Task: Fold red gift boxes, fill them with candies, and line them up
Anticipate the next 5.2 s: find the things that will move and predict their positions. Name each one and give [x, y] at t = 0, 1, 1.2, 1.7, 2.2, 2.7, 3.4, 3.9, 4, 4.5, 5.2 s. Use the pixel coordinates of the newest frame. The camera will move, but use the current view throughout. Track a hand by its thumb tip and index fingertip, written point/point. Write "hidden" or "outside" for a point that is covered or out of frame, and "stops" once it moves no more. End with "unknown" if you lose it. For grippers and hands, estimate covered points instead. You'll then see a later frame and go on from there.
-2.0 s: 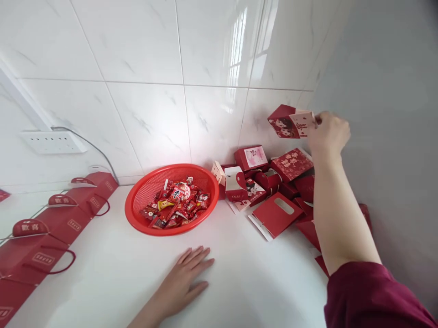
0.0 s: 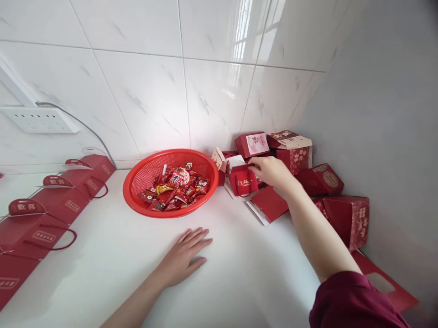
small dark red gift box with rope handle: [242, 179] [206, 253] [205, 250] [182, 241] [173, 246] [177, 248] [189, 253] [189, 243] [191, 242] [205, 256] [227, 217]
pinkish-red gift box with printed side and white interior: hidden hidden hidden hidden hidden hidden hidden [253, 216] [253, 216] [253, 216] [266, 218]
left hand: [205, 258]/[214, 241] [193, 264]/[206, 255] [196, 271]/[204, 266] [181, 250]/[181, 260] [159, 240]/[155, 250] [164, 244]/[147, 260] [180, 252]/[182, 249] [186, 264]/[187, 265] [186, 263]/[187, 264] [199, 276]/[197, 277] [225, 235]/[228, 233]
right hand: [251, 168]/[250, 170] [218, 251]/[209, 254] [215, 259]/[212, 260] [209, 263]/[207, 262] [187, 242]/[193, 242] [203, 248]/[191, 260] [210, 249]/[205, 261] [208, 240]/[200, 248] [206, 239]/[198, 244] [207, 233]/[206, 238] [276, 213]/[269, 214]

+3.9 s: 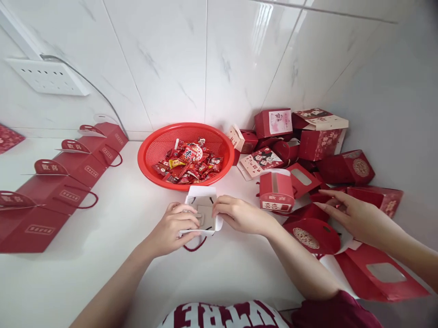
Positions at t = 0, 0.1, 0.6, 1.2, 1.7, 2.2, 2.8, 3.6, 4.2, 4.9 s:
small dark red gift box with rope handle: [202, 214] [203, 213] [216, 227] [239, 194] [243, 182] [247, 176] stops
pinkish-red gift box with printed side and white interior: [276, 191] [276, 191] [276, 191] [285, 198] [338, 169] [203, 239] [205, 232] [211, 232] [207, 224] [202, 236]
left hand: [198, 232]/[199, 233] [198, 231]/[199, 233] [211, 243]/[208, 244] [236, 210]/[240, 209] [246, 193]/[253, 178] [194, 235]/[210, 232] [206, 237]/[214, 215] [183, 221]/[187, 225] [189, 218]/[186, 220] [187, 219]/[189, 218]
right hand: [221, 213]/[213, 220] [219, 212]/[211, 216] [219, 207]/[217, 211] [294, 194]/[285, 195] [370, 195]/[369, 186] [204, 261]/[194, 263] [208, 242]/[213, 246] [228, 223]/[227, 230] [220, 212]/[212, 211] [203, 254]/[204, 246]

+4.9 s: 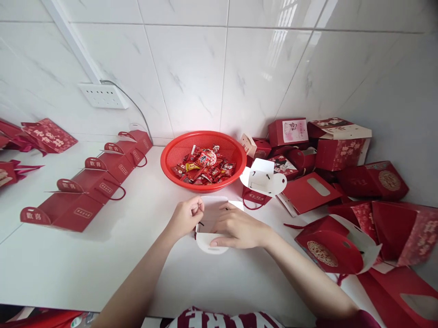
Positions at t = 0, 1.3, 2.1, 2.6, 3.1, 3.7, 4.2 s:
pinkish-red gift box with printed side and white interior: [212, 230] [220, 228] [222, 220] stops
red and white square candy packet: hidden hidden hidden hidden hidden [226, 167] [227, 196]
left hand: [199, 215]/[202, 214] [209, 244]/[212, 225] [197, 153]/[195, 153] [201, 140]/[199, 147] [205, 147]/[204, 146] [220, 166]/[224, 169] [219, 228]/[219, 212]
right hand: [212, 246]/[213, 240] [216, 200]/[214, 203] [259, 171]/[253, 177] [253, 172]/[252, 181] [260, 167]/[258, 177] [241, 162]/[229, 162] [234, 199]/[228, 196]

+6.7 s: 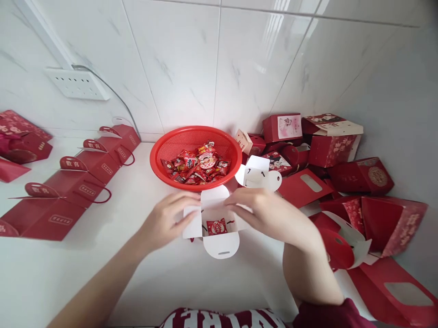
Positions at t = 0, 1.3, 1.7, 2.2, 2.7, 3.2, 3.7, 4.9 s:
orange candy packet: hidden hidden [209, 157] [214, 182] [212, 174] [216, 171] [213, 179] [211, 181]

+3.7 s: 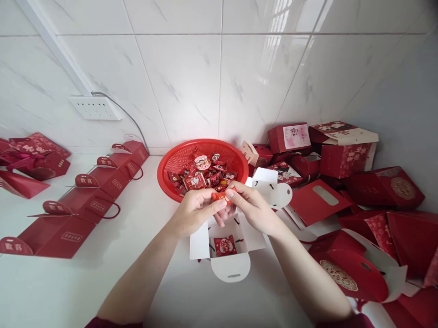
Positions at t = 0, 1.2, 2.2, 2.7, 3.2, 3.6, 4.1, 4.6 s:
orange candy packet: [220, 196] [219, 198] [221, 226] [222, 230] stops
left hand: [228, 202]/[226, 211] [224, 203]/[223, 210] [201, 196]/[204, 196] unknown
right hand: [227, 191]/[228, 204] [225, 201]/[227, 207] [232, 221]/[235, 229] [257, 210]/[259, 214] [262, 203]/[260, 207] [260, 203]/[260, 207] [263, 201]/[264, 205] [262, 202]/[260, 203]

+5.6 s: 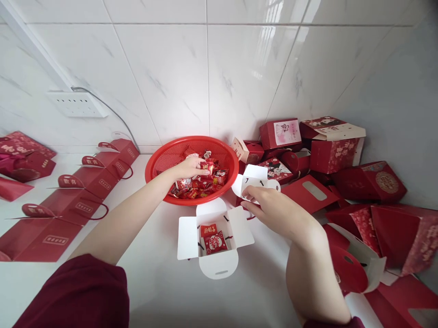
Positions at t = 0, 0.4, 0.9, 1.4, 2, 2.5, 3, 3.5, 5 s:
pinkish-red gift box with printed side and white interior: [216, 236] [216, 236] [216, 236] [216, 236] [216, 236] [216, 236] [218, 239] [212, 241] [140, 250]
red and gold candy packet: hidden [215, 191] [212, 228] [217, 238] [213, 235] [213, 235] [213, 235] hidden hidden
right hand: [248, 201]/[245, 203] [247, 196]/[245, 202] [248, 202]/[246, 206] [250, 205]/[248, 209] [248, 205]/[246, 210] [249, 210]/[246, 213] [246, 249]/[239, 215] [225, 264]/[218, 252] [214, 275]/[205, 257]

